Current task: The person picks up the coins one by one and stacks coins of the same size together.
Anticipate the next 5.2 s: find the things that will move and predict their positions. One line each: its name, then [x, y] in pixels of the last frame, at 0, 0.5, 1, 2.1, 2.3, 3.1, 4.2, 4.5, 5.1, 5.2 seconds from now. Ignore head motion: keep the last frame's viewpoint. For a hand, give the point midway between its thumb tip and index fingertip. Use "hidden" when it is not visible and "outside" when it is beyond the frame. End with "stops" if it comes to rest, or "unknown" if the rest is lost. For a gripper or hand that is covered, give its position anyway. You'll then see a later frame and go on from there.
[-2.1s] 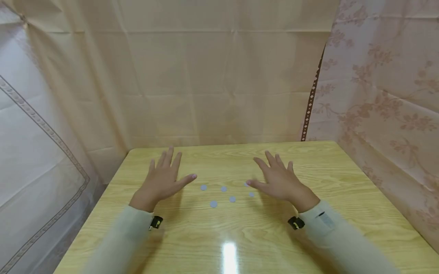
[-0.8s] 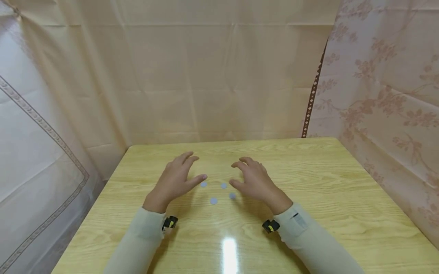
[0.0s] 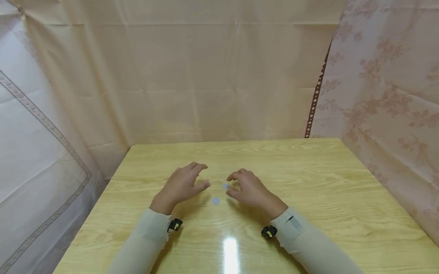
left hand: [209, 177] [212, 190] [213, 198] [216, 203] [217, 203] [218, 201] stops
right hand: [228, 187] [226, 193] [227, 195] [224, 200] [225, 200] [225, 201] [226, 203] stops

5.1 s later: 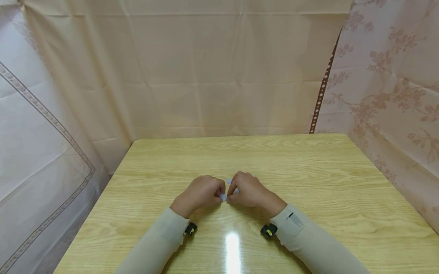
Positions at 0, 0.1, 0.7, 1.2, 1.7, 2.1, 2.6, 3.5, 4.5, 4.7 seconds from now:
silver coin: [224, 197] [224, 197] [224, 197] [224, 196] [225, 194] [226, 192] [226, 194] [224, 202] [224, 207] [224, 207]
left hand: [224, 197] [223, 197] [224, 198] [222, 195] [226, 192] [225, 193] [225, 193] [223, 204] [223, 209] [223, 210]

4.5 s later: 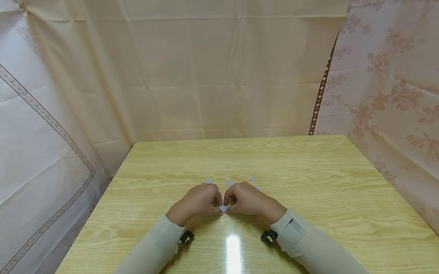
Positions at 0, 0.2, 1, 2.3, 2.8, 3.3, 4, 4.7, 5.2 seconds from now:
left hand: [222, 211] [222, 212] [222, 211] [219, 207] [217, 181] [208, 168] [208, 170] [211, 177] [211, 180]

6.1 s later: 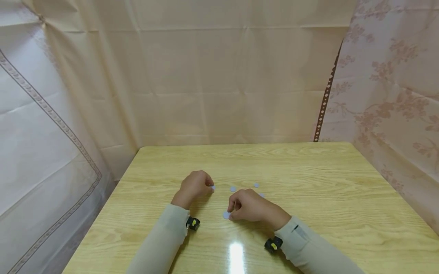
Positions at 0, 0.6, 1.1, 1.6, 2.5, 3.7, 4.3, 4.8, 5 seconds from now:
silver coin: [213, 188] [213, 188] [213, 186] [215, 182] [216, 175] [222, 192] [227, 202] [227, 207] [227, 208]
left hand: [214, 189] [214, 189] [213, 187] [215, 184] [217, 177] [223, 194] [228, 204] [228, 209] [228, 210]

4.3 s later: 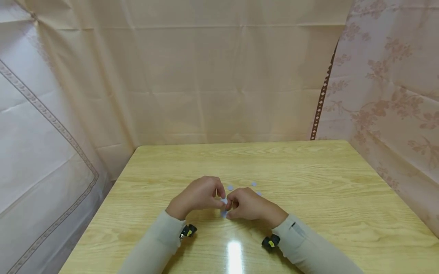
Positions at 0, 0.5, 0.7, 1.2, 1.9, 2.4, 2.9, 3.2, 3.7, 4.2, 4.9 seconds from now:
silver coin: [224, 201] [224, 205] [224, 207] [224, 209] stops
left hand: [225, 203] [225, 207] [225, 208] [225, 212] stops

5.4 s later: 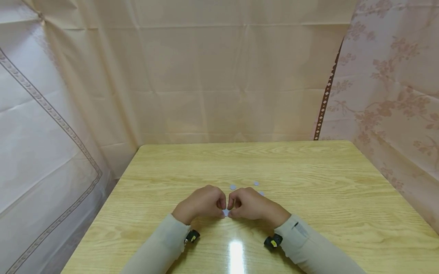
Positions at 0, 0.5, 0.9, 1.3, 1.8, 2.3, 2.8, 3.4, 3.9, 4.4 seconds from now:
right hand: [230, 213] [230, 213] [230, 213] [231, 213] [230, 213] [231, 213] [232, 210] [239, 198] stops

